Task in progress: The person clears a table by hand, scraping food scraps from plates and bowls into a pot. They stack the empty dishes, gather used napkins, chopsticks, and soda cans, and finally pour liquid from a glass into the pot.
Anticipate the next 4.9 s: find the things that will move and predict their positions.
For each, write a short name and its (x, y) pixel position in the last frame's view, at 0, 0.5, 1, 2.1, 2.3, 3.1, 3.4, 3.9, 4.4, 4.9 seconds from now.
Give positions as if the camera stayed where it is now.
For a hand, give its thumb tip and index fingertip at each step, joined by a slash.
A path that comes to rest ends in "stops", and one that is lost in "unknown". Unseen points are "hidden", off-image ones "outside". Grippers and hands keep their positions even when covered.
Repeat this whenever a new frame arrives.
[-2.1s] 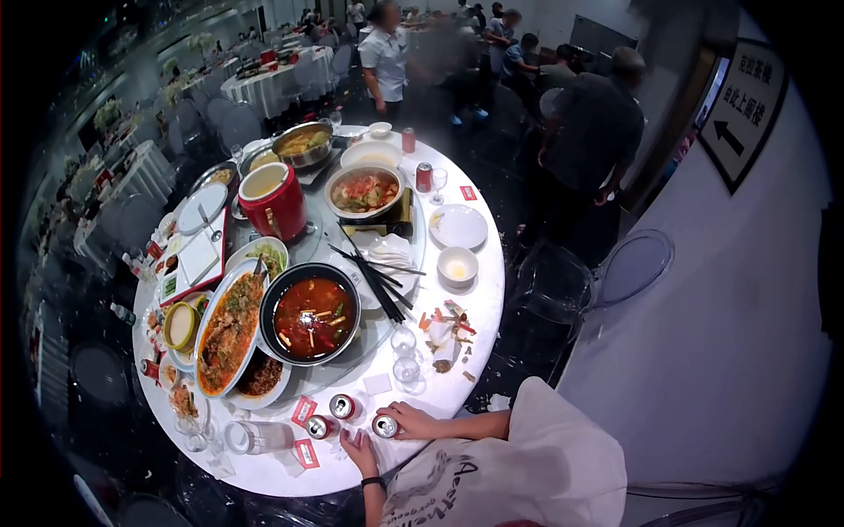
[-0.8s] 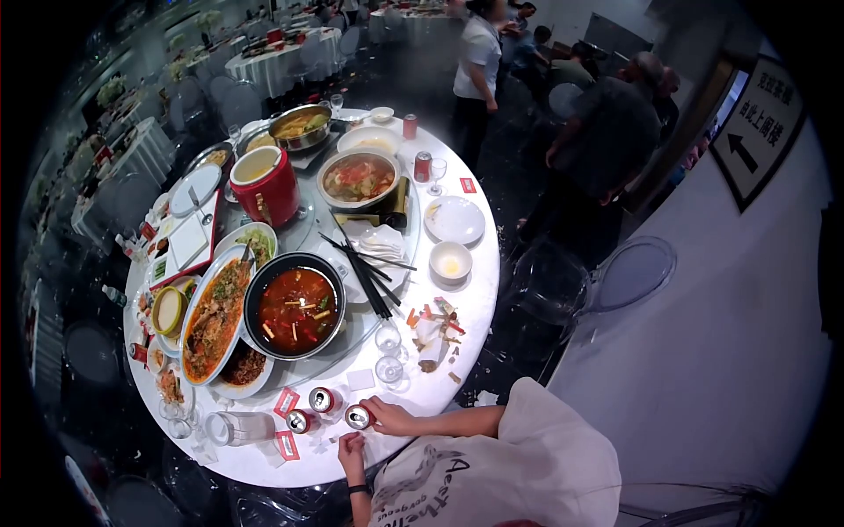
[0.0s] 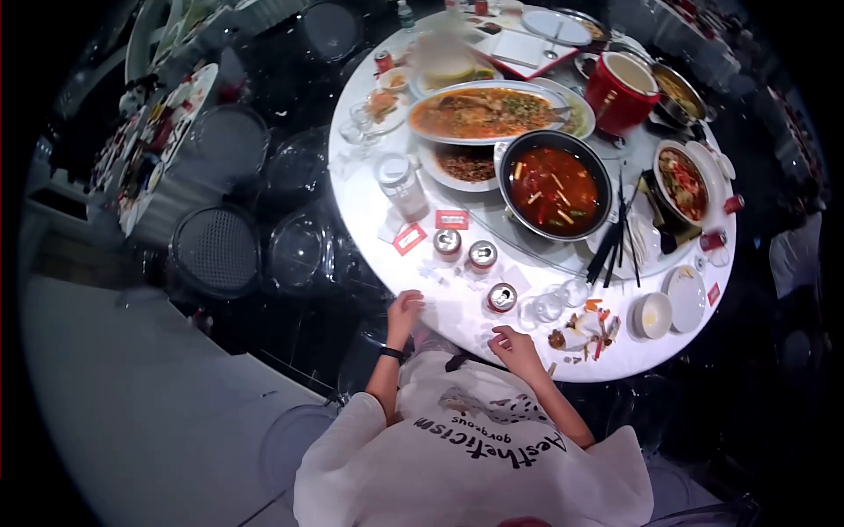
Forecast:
clear stemmed glass: (355, 133) (355, 133) (344, 120) (571, 176) (582, 206) (577, 205) (594, 312) (532, 340) (532, 334) (527, 326)
clear stemmed glass: (365, 116) (365, 116) (365, 116) (363, 125) (362, 125) (326, 203) (424, 247) (545, 277) (547, 277) (541, 282)
left hand: (416, 301)/(419, 293) (358, 152)/(331, 145) (352, 127)/(335, 110) (369, 124)/(352, 112) (369, 122)/(355, 112) (334, 202)/(325, 170) (416, 249)/(428, 194) (544, 289)/(564, 259) (547, 288)/(568, 256) (385, 203)/(381, 191)
right hand: (490, 344)/(495, 332) (402, 242)/(401, 236) (348, 118)/(354, 95) (553, 189)/(587, 164) (572, 223)/(598, 195) (580, 228)/(590, 194) (567, 307)/(611, 309) (519, 342)/(551, 337) (530, 351)/(560, 333) (623, 316)/(639, 307)

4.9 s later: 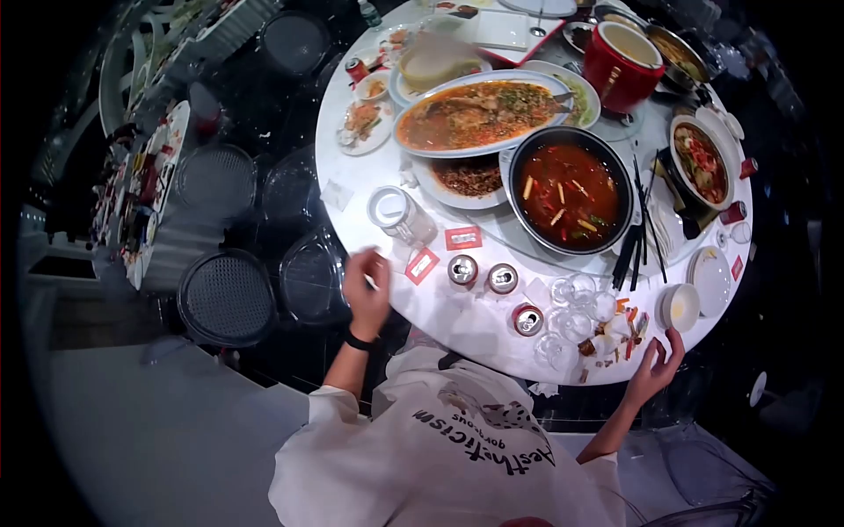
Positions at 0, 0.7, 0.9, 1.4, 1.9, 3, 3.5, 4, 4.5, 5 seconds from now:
small white plate: (365, 126) (363, 126) (359, 135) (343, 188) (337, 198) (640, 385) (668, 358) (678, 387) (721, 285) (713, 273)
left hand: (388, 262)/(381, 250) (354, 151)/(352, 149) (340, 159)/(336, 155) (316, 197)/(321, 191) (305, 206)/(310, 198) (353, 227)/(370, 220) (440, 283)/(452, 275) (474, 287)/(482, 281) (473, 285)/(477, 277) (382, 245)/(392, 239)
right hand: (654, 342)/(670, 331) (482, 312)/(490, 302) (466, 302)/(472, 292) (367, 258)/(366, 253) (338, 251)/(352, 248) (645, 420)/(640, 416) (673, 371)/(679, 376) (683, 411)/(680, 412) (721, 308)/(717, 309) (720, 307)/(717, 314)

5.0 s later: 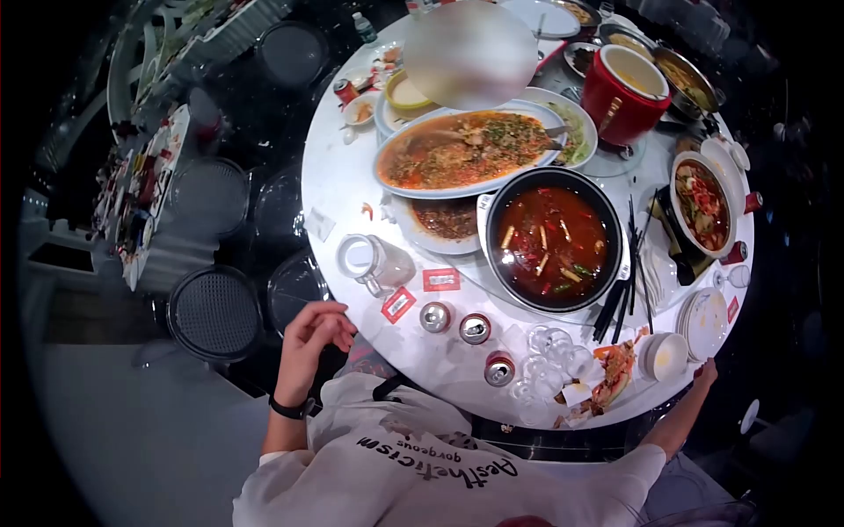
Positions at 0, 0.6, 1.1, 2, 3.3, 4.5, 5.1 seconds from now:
small white bowl: (361, 111) (361, 111) (344, 115) (298, 165) (368, 129) (414, 111) (437, 230)
white ceramic spoon: (343, 133) (343, 133) (341, 135) (337, 138) (343, 110) (527, 258) (657, 274)
left hand: (333, 317)/(345, 309) (328, 139)/(329, 143) (329, 121)/(327, 125) (280, 173)/(290, 168) (345, 119)/(351, 116) (375, 97)/(390, 99) (391, 220)/(422, 213)
right hand: (710, 353)/(706, 360) (669, 371)/(677, 356) (295, 178)/(294, 178) (345, 128)/(349, 127) (347, 140)/(339, 123) (541, 303)/(537, 293) (667, 283)/(663, 279)

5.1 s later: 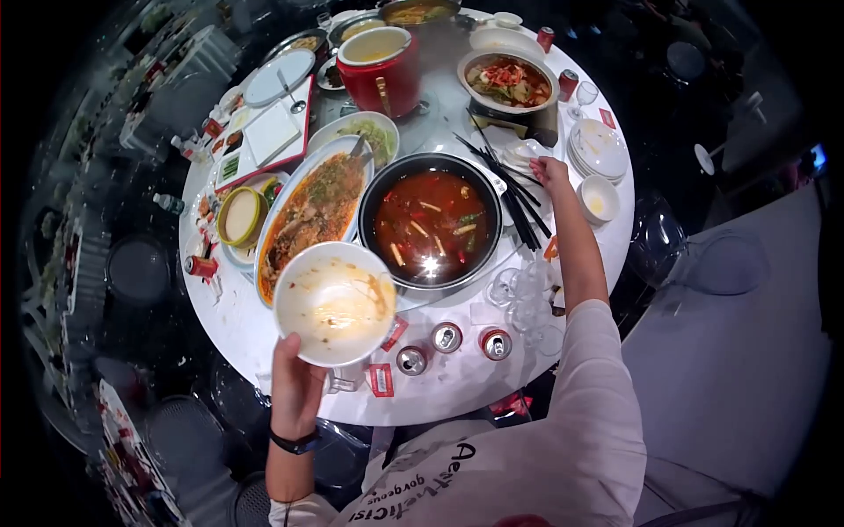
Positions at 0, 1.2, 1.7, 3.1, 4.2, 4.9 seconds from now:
small white bowl: (335, 303) (608, 195) (598, 199) stops
small white bowl: hidden hidden hidden (172, 300) (245, 250) (254, 227)
white ceramic spoon: hidden hidden hidden (174, 305) (287, 270) (535, 153)
left hand: (292, 328)/(311, 301) (521, 359)/(528, 339) (215, 399)/(215, 391) (163, 312)/(163, 292) (237, 270)/(228, 252) (241, 240)/(230, 227)
right hand: (538, 157)/(533, 159) (623, 203)/(622, 202) (622, 201)/(624, 212) (176, 315)/(183, 291) (297, 290)/(295, 283) (546, 159)/(544, 161)

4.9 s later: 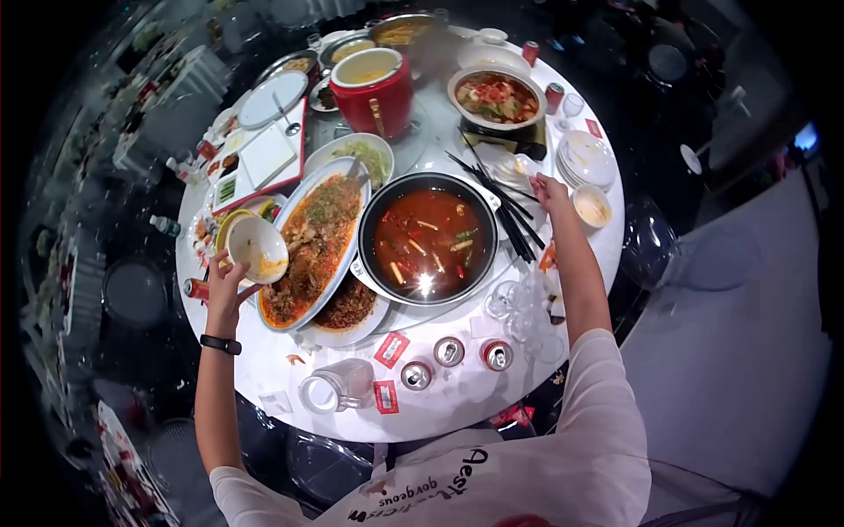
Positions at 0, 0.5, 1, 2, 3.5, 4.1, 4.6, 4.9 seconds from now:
small white plate: hidden hidden hidden hidden (146, 256) (201, 360) (244, 379) (204, 372)
small white bowl: (257, 249) (345, 171) (581, 198) (586, 209) hidden (590, 207) stops
left hand: (245, 262)/(233, 249) (338, 189)/(338, 186) (586, 207)/(570, 203) (194, 404)/(194, 397) (152, 276)/(150, 274) (195, 356)/(194, 346) (229, 360)/(236, 354) (209, 350)/(221, 348)
right hand: (537, 173)/(535, 175) (509, 189)/(498, 181) (608, 218)/(608, 207) (582, 200)/(581, 195) (390, 425)/(401, 411) (238, 416)/(242, 391) (284, 409)/(285, 393) (247, 413)/(254, 390)

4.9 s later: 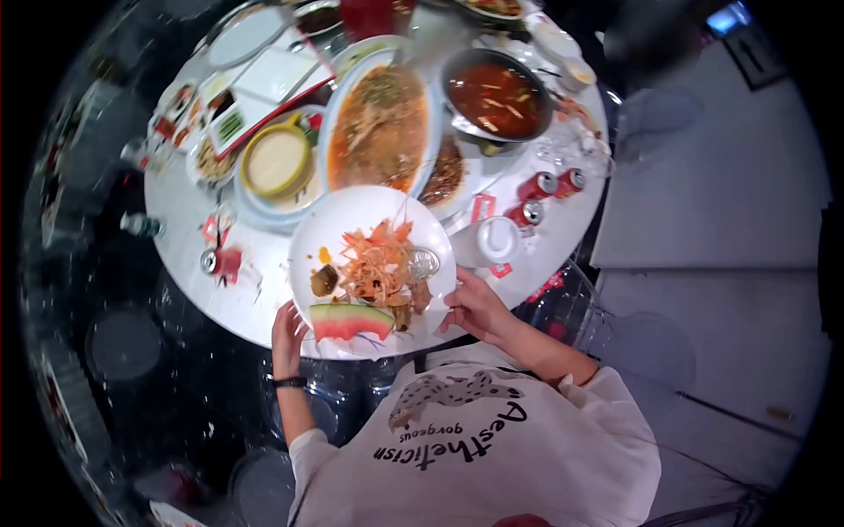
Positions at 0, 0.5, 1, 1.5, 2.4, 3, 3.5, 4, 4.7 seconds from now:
red soda can: (525, 213) (525, 213) (525, 213) (525, 213) (524, 216) (515, 83) (510, 61) (504, 67) (528, 90)
small white plate: (372, 270) (627, 116) (607, 94) (629, 91) (676, 182) (643, 95) (568, 38) (554, 40) (609, 41)
left hand: (284, 308)/(295, 300) (299, 281)/(306, 270) (369, 338)/(367, 322) (421, 349)/(417, 342) (542, 218)/(519, 203) (533, 88)/(532, 64) (532, 68)/(525, 60) (527, 70)/(520, 64) (545, 97)/(541, 80)
right hand: (450, 293)/(435, 266) (649, 155)/(647, 144) (630, 110)/(631, 103) (647, 120)/(644, 117) (684, 216)/(679, 208) (662, 118)/(657, 113) (586, 48)/(581, 48) (572, 49)/(571, 52) (598, 66)/(589, 57)

